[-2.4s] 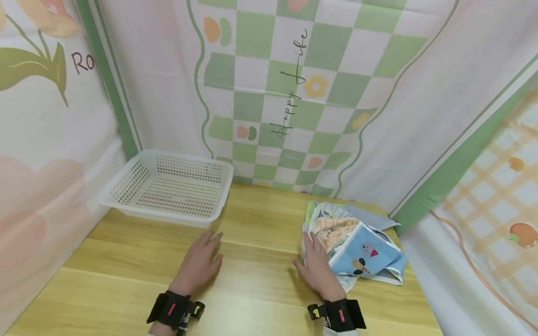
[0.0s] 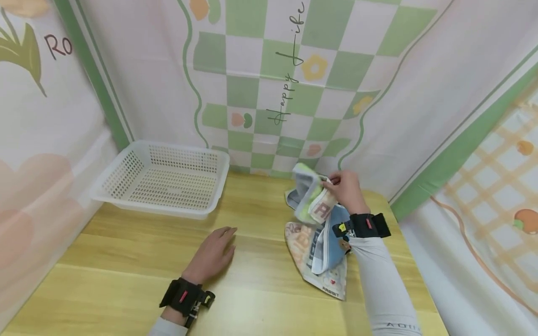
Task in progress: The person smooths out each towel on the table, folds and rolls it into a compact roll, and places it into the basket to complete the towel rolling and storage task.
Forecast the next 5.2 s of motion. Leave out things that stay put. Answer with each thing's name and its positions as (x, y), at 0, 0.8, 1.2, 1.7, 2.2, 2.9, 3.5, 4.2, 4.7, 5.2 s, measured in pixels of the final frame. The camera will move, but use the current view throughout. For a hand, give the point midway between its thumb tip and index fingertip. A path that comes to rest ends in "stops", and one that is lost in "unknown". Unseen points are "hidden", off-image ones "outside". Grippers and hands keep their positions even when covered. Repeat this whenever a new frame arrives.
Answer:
cream towel with RABBIT lettering: (309, 229) (347, 172) (299, 224) (268, 213) (287, 196) (270, 265) (270, 263) (270, 263) (268, 262) (284, 263)
green and gray towel: (306, 189) (299, 215) (299, 215) (299, 215) (299, 215) (299, 215) (299, 215) (300, 202) stops
blue cartoon towel: (330, 245) (330, 245) (330, 245) (330, 245) (330, 245) (330, 245) (351, 214) stops
left hand: (244, 239) (262, 226) (286, 198) (262, 193) (251, 178) (215, 250) (239, 250) (239, 247) (239, 280) (228, 271)
right hand: (335, 180) (383, 101) (287, 187) (287, 228) (338, 192) (315, 239) (331, 215) (317, 218) (326, 282) (363, 245)

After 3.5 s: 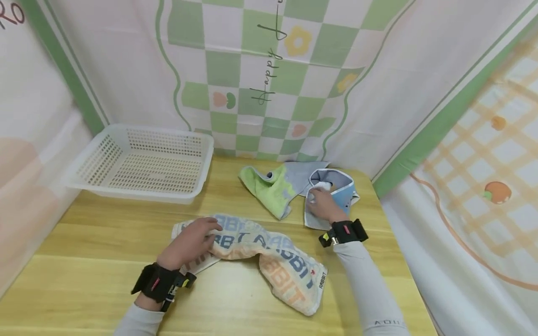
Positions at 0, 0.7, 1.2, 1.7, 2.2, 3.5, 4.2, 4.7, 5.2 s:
cream towel with RABBIT lettering: (256, 245) (256, 245) (255, 244) (271, 244) (267, 242) (273, 248) stops
left hand: (225, 234) (226, 231) (226, 263) (215, 255) (228, 262) (238, 230) (239, 212) (240, 224) (234, 202)
right hand: (316, 196) (303, 200) (311, 260) (347, 224) (344, 204) (357, 251) (351, 235) (331, 222) (339, 227)

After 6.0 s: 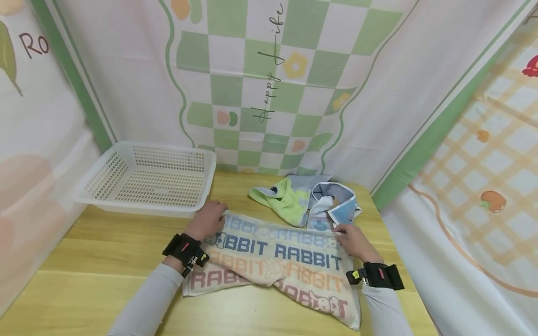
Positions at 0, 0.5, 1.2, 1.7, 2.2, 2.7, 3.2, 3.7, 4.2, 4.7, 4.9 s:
cream towel with RABBIT lettering: (273, 261) (275, 250) (274, 245) (274, 245) (274, 245) (274, 245) (274, 245) (273, 249) (274, 252) (275, 255) (275, 249)
left hand: (234, 214) (230, 206) (241, 226) (243, 220) (240, 221) (230, 247) (239, 220) (241, 204) (237, 214) (234, 212) (233, 203)
right hand: (345, 236) (345, 220) (333, 216) unknown

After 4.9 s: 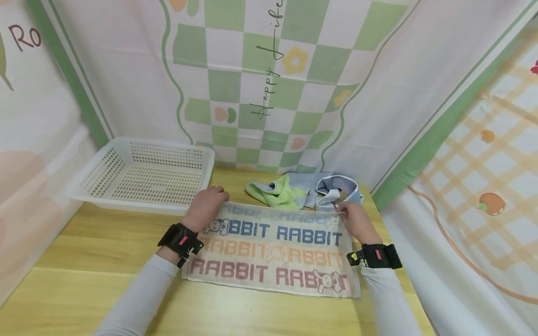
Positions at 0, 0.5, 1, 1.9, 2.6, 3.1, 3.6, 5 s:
cream towel with RABBIT lettering: (275, 248) (278, 234) (279, 241) (277, 243) (278, 244) (279, 243) (279, 238) (270, 234)
left hand: (232, 202) (232, 206) (227, 231) (223, 264) (237, 236) (236, 236) (241, 230) (270, 212)
right hand: (350, 214) (358, 213) (361, 242) (349, 266) (359, 252) (362, 243) (360, 237) (293, 205)

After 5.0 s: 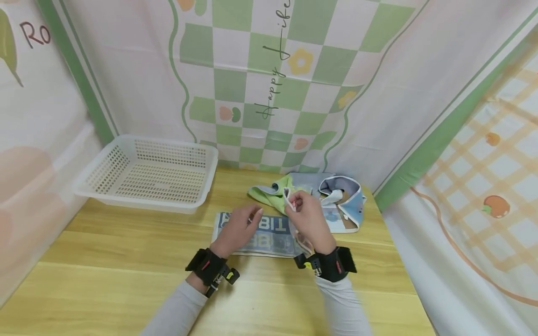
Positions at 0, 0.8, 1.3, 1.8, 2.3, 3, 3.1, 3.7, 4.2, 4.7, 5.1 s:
cream towel with RABBIT lettering: (273, 233) (259, 232) (249, 234) (246, 235) (248, 236) (253, 230) (253, 229) (251, 231) (251, 231) (247, 230) (247, 233)
left hand: (273, 212) (257, 226) (232, 222) (216, 229) (235, 226) (252, 217) (255, 215) (257, 218) (253, 240) (254, 273) (258, 269)
right hand: (297, 206) (267, 231) (277, 234) (277, 241) (274, 243) (274, 249) (274, 252) (268, 258) (272, 271) (263, 272) (267, 269)

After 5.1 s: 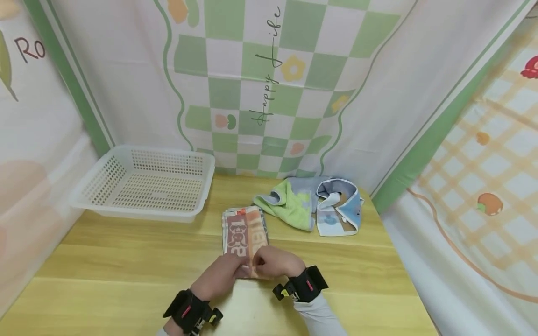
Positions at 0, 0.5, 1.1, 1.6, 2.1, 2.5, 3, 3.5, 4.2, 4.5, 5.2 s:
left hand: (257, 275) (257, 269) (250, 266) (252, 257) (254, 256) (254, 248) (257, 247) (256, 241) (257, 238) (256, 237) (259, 232)
right hand: (266, 274) (263, 270) (264, 265) (263, 261) (263, 258) (264, 255) (259, 249) (263, 246) (266, 237) (267, 243) (263, 228)

